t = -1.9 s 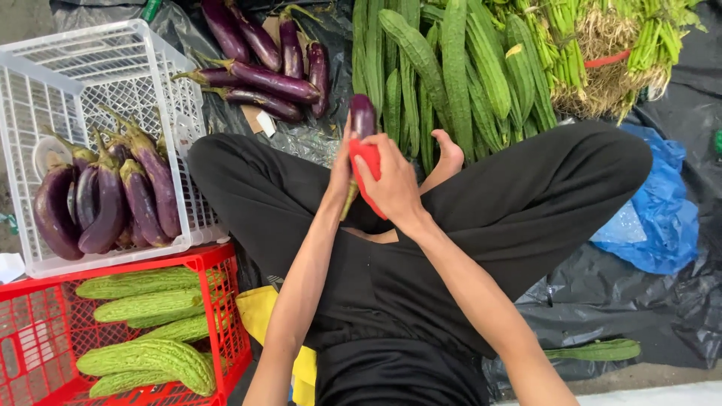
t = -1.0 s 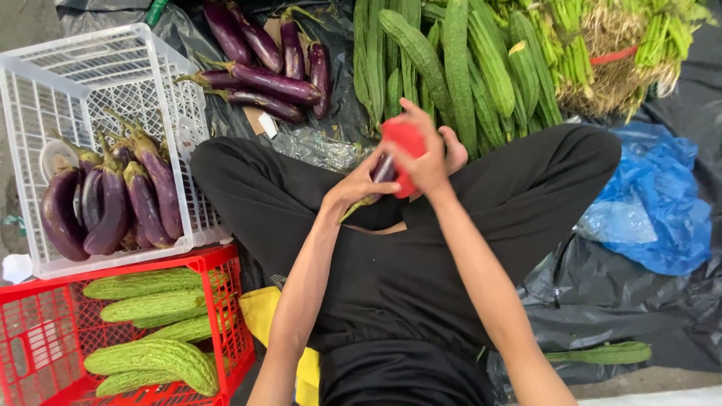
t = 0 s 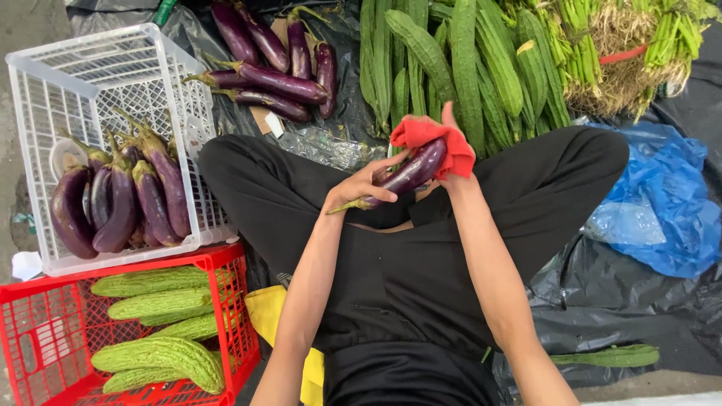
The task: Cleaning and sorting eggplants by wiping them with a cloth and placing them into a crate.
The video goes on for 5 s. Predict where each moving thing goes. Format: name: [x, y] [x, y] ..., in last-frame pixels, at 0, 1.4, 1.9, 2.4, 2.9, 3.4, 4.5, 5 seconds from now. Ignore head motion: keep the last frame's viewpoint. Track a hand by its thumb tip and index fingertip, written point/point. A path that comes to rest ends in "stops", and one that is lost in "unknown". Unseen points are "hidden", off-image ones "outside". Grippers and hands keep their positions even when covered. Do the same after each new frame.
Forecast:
purple eggplant with straight stem: [411, 171] [410, 145] [404, 151] [397, 156] [389, 149] [387, 110] [380, 139] [391, 151]
red cloth: [438, 141] [448, 122] [442, 125] [438, 131] [423, 117] [372, 144] [391, 133] [427, 130]
left hand: [396, 202]/[412, 151] [403, 155]/[408, 158] [405, 163]/[409, 146] [391, 152]/[404, 165] [373, 144]/[391, 157] [359, 136]/[370, 152] [364, 136]/[378, 134] [377, 145]/[394, 142]
right hand: [453, 99]/[406, 117] [436, 111]/[443, 103] [419, 121]/[434, 109] [409, 126]/[423, 121] [398, 126]/[412, 94] [355, 165]/[357, 128] [384, 133]/[386, 110] [413, 118]/[427, 101]

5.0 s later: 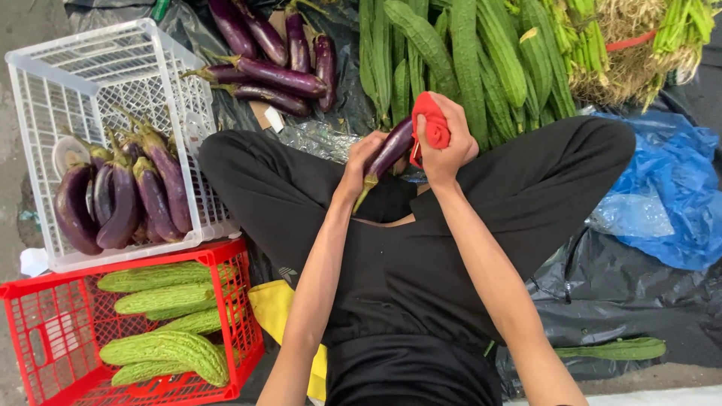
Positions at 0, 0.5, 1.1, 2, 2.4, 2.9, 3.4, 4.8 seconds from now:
purple eggplant with straight stem: [393, 147] [386, 146] [383, 124] [381, 137] [356, 121] [387, 122] [201, 193] [129, 236]
red cloth: [430, 126] [416, 121] [383, 170] [419, 132] [443, 155] [417, 158] stops
left hand: [379, 140]/[396, 138] [382, 128]/[393, 144] [368, 119]/[382, 135] [362, 128]/[385, 125] [366, 129]/[340, 106] [414, 160]/[400, 134] [384, 153]/[390, 142] [379, 153]/[386, 146]
right hand: [415, 113]/[429, 96] [406, 113]/[418, 96] [366, 176]/[372, 161] [397, 122]/[401, 119] [382, 151]/[380, 123] [427, 104]/[421, 93] [198, 148]/[188, 145] [139, 258]/[119, 229]

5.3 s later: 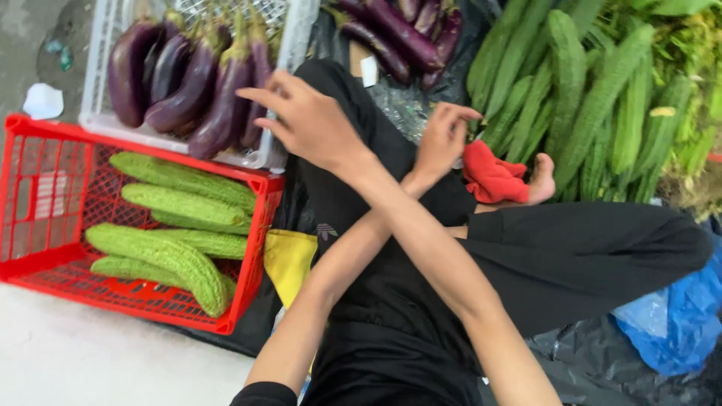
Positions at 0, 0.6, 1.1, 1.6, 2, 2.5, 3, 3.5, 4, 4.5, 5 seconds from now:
red cloth: [493, 176] [493, 176] [493, 176] [493, 176] [493, 176] [493, 176] [468, 159] [468, 159] [464, 157] [464, 160] [468, 169]
dark purple eggplant: outside outside outside outside outside [474, 17] [615, 57] stops
slender purple eggplant: [428, 16] [428, 16] [428, 16] [428, 16] [422, 24] [430, 64] [427, 71] [427, 71] [532, 47] [621, 103] [621, 103]
small purple eggplant: [446, 43] [446, 43] [446, 43] [446, 43] [467, 37] [600, 85] stops
plump purple eggplant: outside outside outside outside [360, 12] outside outside [358, 8] [416, 33] [519, 79] [519, 79]
left hand: [461, 125]/[477, 117] outside outside [407, 0]/outside [437, 58]/[407, 16] [447, 30]/outside outside [413, 6]/[373, 21] [519, 94]/[519, 35] [528, 77]/[551, 47] [395, 26]/[386, 18]
right hand: [263, 122]/[242, 95] [402, 75]/[415, 26] [388, 102]/[406, 67] [432, 89]/[432, 61] [431, 99]/[453, 52] [447, 148]/[450, 117] [467, 175]/[467, 141] [471, 179]/[468, 141] [466, 173]/[464, 141] [464, 167]/[462, 153] [466, 178]/[468, 158]

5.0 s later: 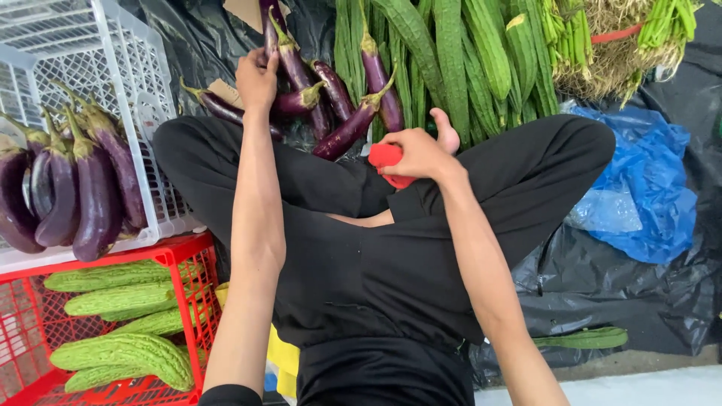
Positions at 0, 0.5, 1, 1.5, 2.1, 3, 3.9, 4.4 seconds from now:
red cloth: [389, 162] [386, 177] [390, 165] [418, 88] [414, 126] [387, 159] [408, 130] [413, 125]
purple eggplant with long curved stem: [272, 28] [248, 30] [311, 83] [353, 109] [331, 112] [309, 115] [334, 118] [367, 122]
slender purple eggplant: [382, 90] [382, 90] [382, 90] [382, 90] [382, 90] [378, 116] [395, 117] [395, 117]
long purple eggplant: [347, 131] [346, 121] [368, 120] stops
left hand: [275, 57]/[266, 53] [248, 57]/[243, 49] [321, 126]/[317, 80] [360, 142]/[362, 117] [352, 114]/[340, 114] [331, 108]/[316, 122] [361, 121]/[326, 103] [381, 133]/[359, 123]
right hand: [388, 172]/[384, 152] [379, 176]/[362, 106] [377, 164]/[362, 125] [440, 81]/[451, 58] [423, 114]/[420, 84] [370, 136]/[372, 90] [427, 89]/[433, 67] [411, 99]/[410, 74]

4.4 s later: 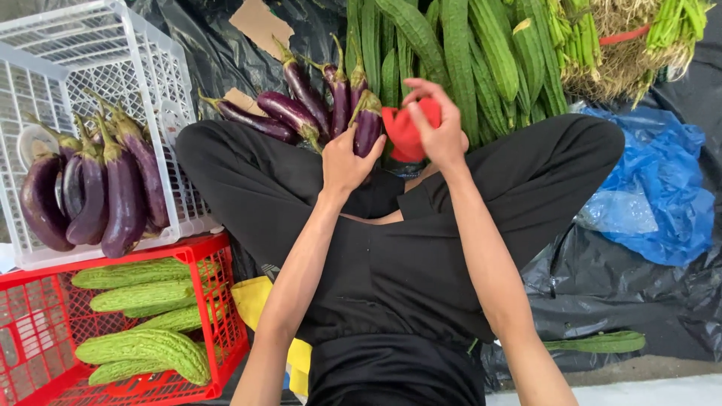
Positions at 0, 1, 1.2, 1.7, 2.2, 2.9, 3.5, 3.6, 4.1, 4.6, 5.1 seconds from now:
red cloth: [410, 129] [413, 153] [416, 155] [413, 155] [431, 116] [391, 135] [428, 117] [432, 121] [436, 122] [427, 138] [415, 114]
purple eggplant with long curved stem: [367, 129] [388, 147] [389, 147] [389, 140] [368, 122] [375, 146] [402, 133] [404, 141] [403, 137] [394, 155] [379, 119]
left hand: [381, 138]/[361, 131] [395, 167]/[383, 143] [395, 167]/[384, 146] [388, 164]/[379, 140] [383, 144]/[361, 115] [389, 167]/[380, 155] [404, 155]/[389, 142] [406, 157]/[393, 159] [404, 153]/[392, 131] [379, 136]/[380, 178] [377, 136]/[381, 157]
right hand: [408, 105]/[405, 82] [419, 109]/[402, 122] [424, 96]/[403, 120] [419, 99]/[403, 120] [455, 91]/[471, 59] [401, 145]/[390, 131] [412, 104]/[426, 94] [418, 113]/[428, 100] [423, 108]/[431, 101] [417, 123]/[419, 110] [417, 99]/[446, 81]

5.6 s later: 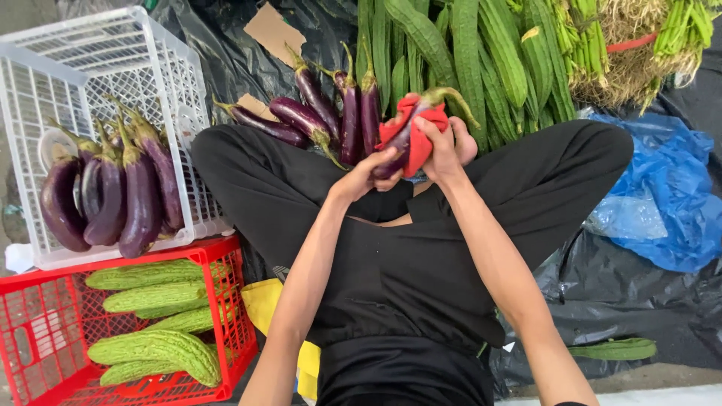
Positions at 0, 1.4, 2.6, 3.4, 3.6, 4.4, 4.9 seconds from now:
red cloth: [419, 133] [407, 127] [394, 155] [418, 144] [421, 135] [395, 145] [401, 138]
purple eggplant with long curved stem: [400, 141] [393, 126] [365, 122] [371, 116] [372, 115] [373, 113] [366, 111]
left hand: [392, 145]/[393, 178] [394, 146]/[394, 140] [390, 150]/[380, 140] [385, 140]/[377, 147] [389, 137]/[378, 148] [392, 134]/[379, 140] [387, 139]/[377, 137]
right hand: [403, 113]/[411, 106] [397, 99]/[405, 102] [394, 163]/[409, 141] [422, 124]/[430, 114] [447, 113]/[464, 114] [410, 135]/[409, 118] [411, 132]/[409, 105]

